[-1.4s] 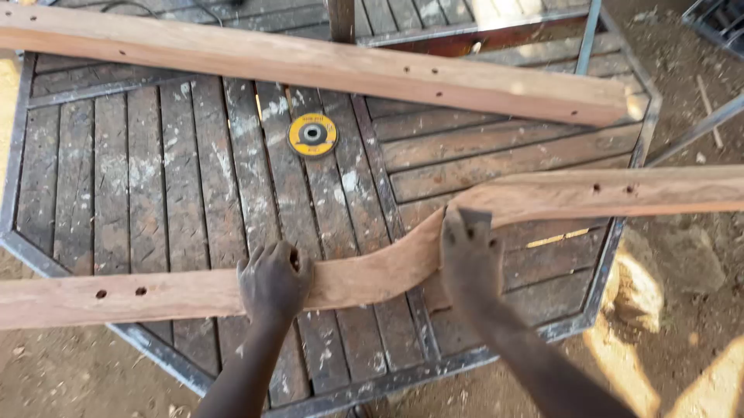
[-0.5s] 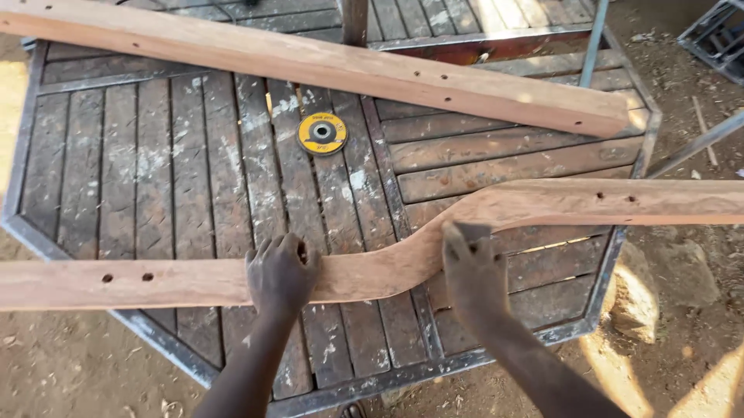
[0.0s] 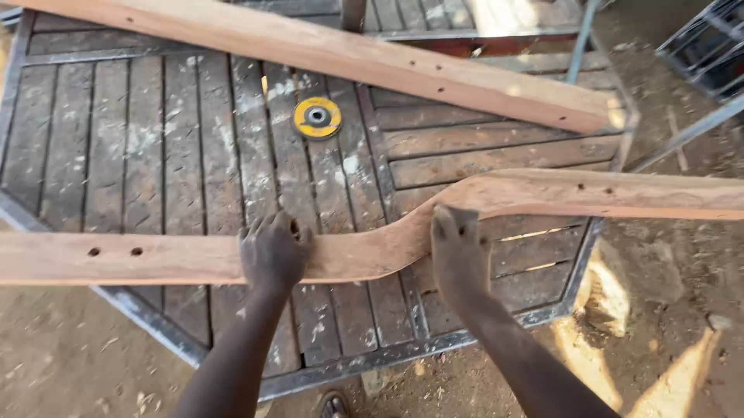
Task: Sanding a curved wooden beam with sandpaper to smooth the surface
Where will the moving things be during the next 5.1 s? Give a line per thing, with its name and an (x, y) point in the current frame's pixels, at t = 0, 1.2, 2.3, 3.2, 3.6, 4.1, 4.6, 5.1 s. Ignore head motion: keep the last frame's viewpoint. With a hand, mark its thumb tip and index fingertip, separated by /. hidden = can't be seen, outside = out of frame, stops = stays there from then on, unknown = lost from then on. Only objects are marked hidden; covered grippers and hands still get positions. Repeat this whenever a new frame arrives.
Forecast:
dark folded sandpaper: (462, 218) (469, 209) (387, 248) (417, 252) (442, 223) (455, 206) (432, 227) (344, 255)
curved wooden beam: (389, 250) (392, 253) (385, 251) (393, 253) (390, 251) (392, 251) (377, 253) (370, 261)
left hand: (304, 232)/(293, 236) (310, 234)/(297, 241) (313, 231)/(299, 238) (311, 227)/(302, 234) (306, 227)/(295, 234) (304, 227)/(295, 234) (302, 231)/(290, 232) (148, 237)/(145, 239)
right hand: (448, 252)/(437, 229) (464, 241)/(449, 217) (382, 292)/(368, 256) (399, 293)/(399, 264) (426, 260)/(425, 236) (435, 234)/(437, 213) (410, 254)/(414, 228) (328, 265)/(316, 274)

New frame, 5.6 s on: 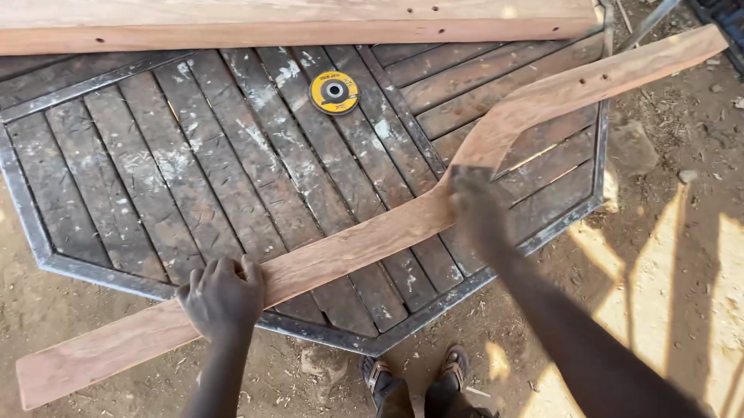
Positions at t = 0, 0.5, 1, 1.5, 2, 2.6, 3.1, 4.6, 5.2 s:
dark folded sandpaper: (471, 178) (471, 187) (480, 187) (414, 210) (445, 194) (333, 252) (307, 261) (420, 213) (157, 329)
curved wooden beam: (444, 207) (444, 208) (441, 206) (439, 210) (448, 208) (441, 209) (440, 207) (445, 214) (390, 231)
left hand: (246, 262)/(239, 278) (246, 263)/(238, 278) (245, 265)/(237, 279) (246, 264)/(238, 278) (247, 263)/(239, 277) (242, 264)/(235, 277) (240, 264)/(233, 279) (304, 285)/(240, 273) (91, 339)/(63, 345)
right hand: (457, 195)/(448, 189) (456, 208)/(456, 188) (465, 203)/(467, 179) (406, 231)/(398, 210) (429, 227)/(422, 203) (355, 267)/(349, 242) (297, 305)/(291, 280) (428, 253)/(407, 217) (164, 364)/(119, 345)

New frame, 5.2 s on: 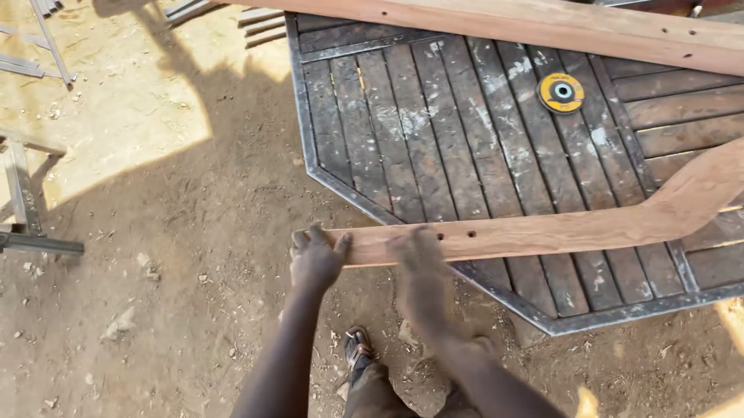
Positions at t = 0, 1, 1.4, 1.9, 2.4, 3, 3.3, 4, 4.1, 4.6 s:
dark folded sandpaper: (416, 242) (456, 251) (505, 248) (531, 255) (571, 240) (578, 229) (372, 253) (449, 261) (493, 255) (537, 234)
curved wooden beam: (651, 222) (671, 222) (669, 221) (657, 225) (656, 222) (648, 222) (650, 224) (696, 234) (696, 233) (692, 227)
left hand: (350, 235)/(319, 234) (333, 229)/(314, 229) (327, 227)/(306, 231) (323, 240)/(316, 233) (329, 229)/(313, 235) (331, 229)/(312, 234) (327, 237)/(314, 240) (420, 272)/(402, 240) (427, 280)/(405, 244) (431, 288)/(405, 243)
right hand: (410, 270)/(391, 243) (470, 282)/(458, 248) (497, 275)/(498, 246) (525, 291)/(520, 254) (561, 269)/(559, 239) (564, 256)/(567, 223) (383, 292)/(357, 262) (457, 302)/(439, 273) (504, 287)/(491, 253) (533, 267)/(515, 232)

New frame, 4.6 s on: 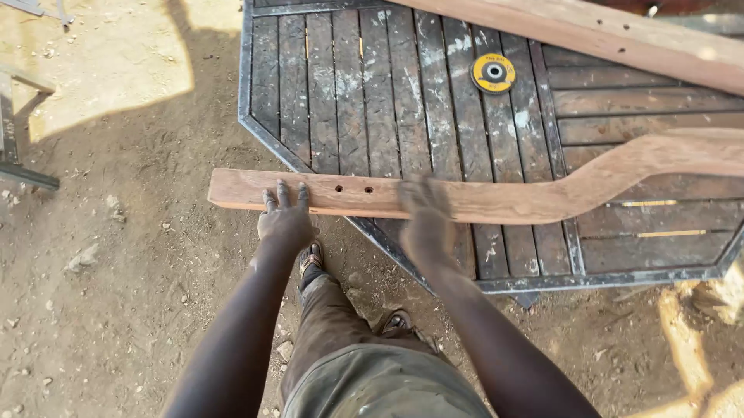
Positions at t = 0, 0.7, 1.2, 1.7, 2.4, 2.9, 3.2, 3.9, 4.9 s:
dark folded sandpaper: (421, 192) (366, 203) (451, 205) (511, 197) (495, 200) (413, 197) (277, 190) (300, 190) (284, 196)
curved wooden beam: (560, 200) (551, 202) (556, 205) (557, 202) (547, 201) (513, 193) (483, 190) (440, 187) (469, 192)
left hand: (320, 232)/(303, 188) (308, 224)/(301, 190) (313, 226)/(304, 192) (318, 230)/(307, 192) (310, 229)/(304, 192) (219, 191)/(221, 171) (220, 193)/(225, 184) (218, 172)/(229, 164) (220, 173)/(234, 168)
right hand: (414, 223)/(400, 187) (366, 236)/(355, 209) (456, 238)/(451, 208) (502, 226)/(503, 194) (472, 222)/(482, 193) (430, 215)/(406, 190) (280, 218)/(264, 197) (312, 216)/(292, 196) (300, 224)/(280, 213)

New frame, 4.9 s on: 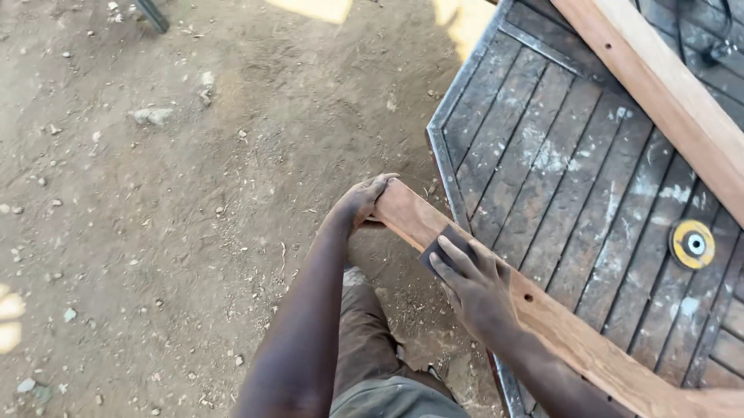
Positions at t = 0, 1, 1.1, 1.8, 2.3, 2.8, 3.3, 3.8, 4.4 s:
dark folded sandpaper: (446, 250) (398, 214) (399, 213) (433, 240) (510, 287) (481, 290) outside (665, 413) (640, 401)
curved wooden beam: (674, 404) (630, 364) (616, 365) (649, 373) (703, 412) outside outside outside outside
left hand: (386, 175)/(396, 173) (382, 178)/(396, 176) (386, 177)/(400, 176) (381, 163)/(397, 175) (392, 175)/(391, 183) (375, 202)/(362, 220) (488, 311)/(467, 256) (460, 332)/(484, 279) (467, 325)/(484, 285)
right hand: (446, 288)/(433, 264) (404, 249)/(383, 223) (410, 248)/(387, 223) (439, 275)/(418, 248) (506, 317)/(491, 286) (489, 318)/(490, 286) outside/(686, 411) (633, 412)/(634, 401) (619, 413)/(637, 392)

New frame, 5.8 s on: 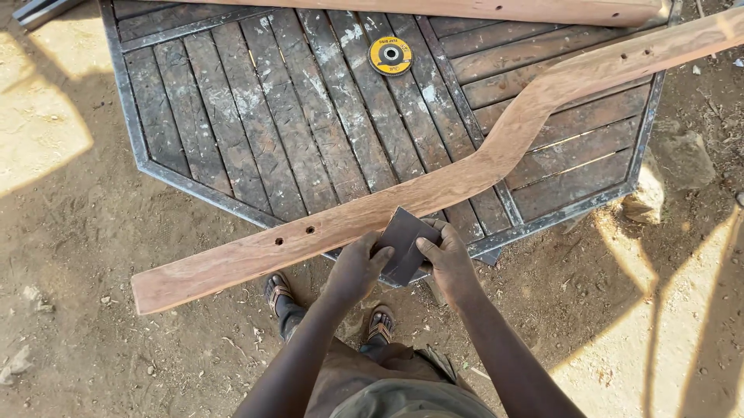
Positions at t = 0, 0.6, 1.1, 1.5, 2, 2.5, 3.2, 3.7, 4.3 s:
dark folded sandpaper: (405, 246) (395, 282) (406, 266) (403, 244) (376, 226) (382, 227) (332, 215) (333, 229) (334, 232)
curved wooden beam: (486, 167) (486, 167) (486, 167) (480, 168) (474, 169) stops
left hand: (393, 250)/(389, 243) (383, 269)/(397, 263) (371, 232)/(384, 245) (357, 247)/(350, 235) (307, 262)/(288, 228) (301, 264)/(286, 227) (297, 261)/(284, 231) (299, 261)/(284, 228) (272, 276)/(249, 241)
right hand: (418, 240)/(423, 224) (403, 293)/(401, 278) (407, 260)/(415, 259) (407, 257)/(402, 230) (369, 262)/(357, 229) (374, 253)/(363, 228) (333, 247)/(311, 229) (338, 273)/(311, 241) (331, 274)/(312, 245)

